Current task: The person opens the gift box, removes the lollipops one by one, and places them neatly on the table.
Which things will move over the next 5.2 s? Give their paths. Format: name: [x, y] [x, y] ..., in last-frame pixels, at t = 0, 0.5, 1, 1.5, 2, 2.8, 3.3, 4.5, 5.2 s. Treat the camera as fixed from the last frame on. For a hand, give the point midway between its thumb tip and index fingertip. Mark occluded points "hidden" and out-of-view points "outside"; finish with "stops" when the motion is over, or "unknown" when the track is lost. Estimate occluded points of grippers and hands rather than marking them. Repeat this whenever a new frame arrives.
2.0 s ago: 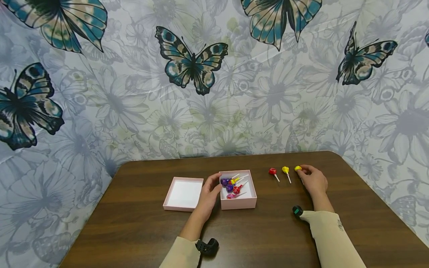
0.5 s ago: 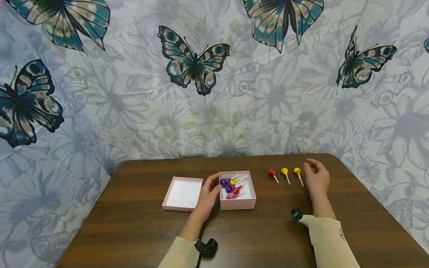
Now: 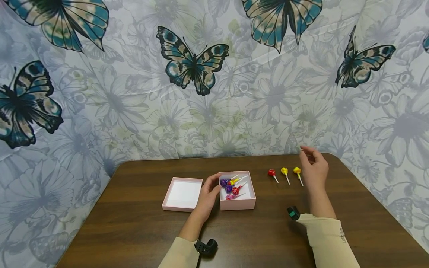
right hand: [303, 149] [294, 145] [275, 153] [259, 163] [249, 172] [237, 184] [233, 190] [230, 198] [229, 198]

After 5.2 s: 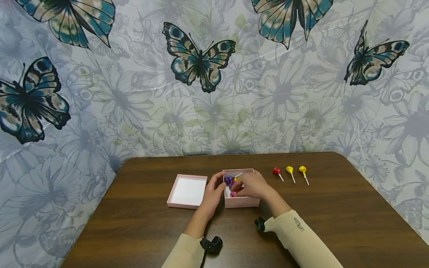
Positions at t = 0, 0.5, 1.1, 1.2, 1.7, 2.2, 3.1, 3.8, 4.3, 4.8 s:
pink lollipop: [233, 194] [233, 195] [231, 195] [231, 195] [231, 195] [232, 192] [234, 184] [242, 172] [250, 166] [264, 160]
right hand: [234, 196] [234, 196] [232, 197] [232, 197] [232, 198] [231, 194] [234, 186] [242, 174] [249, 168] [265, 162]

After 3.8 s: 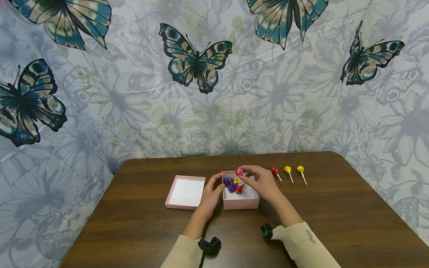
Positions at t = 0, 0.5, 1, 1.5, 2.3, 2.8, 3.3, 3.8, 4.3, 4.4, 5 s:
pink lollipop: [240, 173] [248, 167] [262, 160] [275, 157] [301, 155] [312, 161] [313, 167] stops
right hand: [240, 174] [247, 169] [262, 162] [277, 159] [303, 157] [314, 163] [315, 168] stops

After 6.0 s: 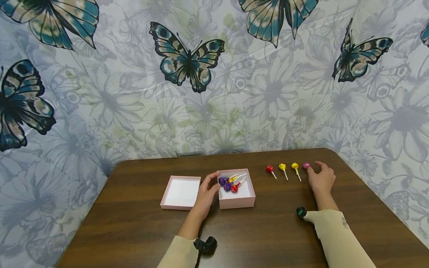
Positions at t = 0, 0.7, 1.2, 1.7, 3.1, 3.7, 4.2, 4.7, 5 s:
right hand: [314, 166] [304, 149] [285, 150] [265, 159] [238, 173] [235, 175] [235, 174] [238, 173] [240, 170]

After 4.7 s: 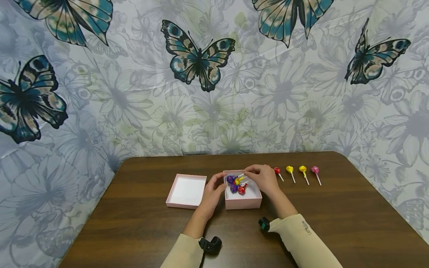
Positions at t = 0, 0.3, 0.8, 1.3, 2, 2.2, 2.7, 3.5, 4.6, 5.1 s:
purple lollipop: [232, 179] [234, 177] [240, 175] [247, 169] [264, 163] [272, 163] [291, 166] [317, 175] [327, 189] [326, 189]
right hand: [245, 174] [248, 171] [256, 168] [264, 164] [283, 162] [292, 164] [312, 169] [340, 181] [348, 198] [347, 203]

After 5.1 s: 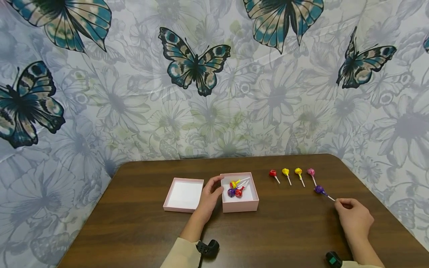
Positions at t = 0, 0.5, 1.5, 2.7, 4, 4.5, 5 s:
right hand: [342, 203] [335, 208] [333, 204] [314, 187] [270, 177] [257, 179] [249, 178]

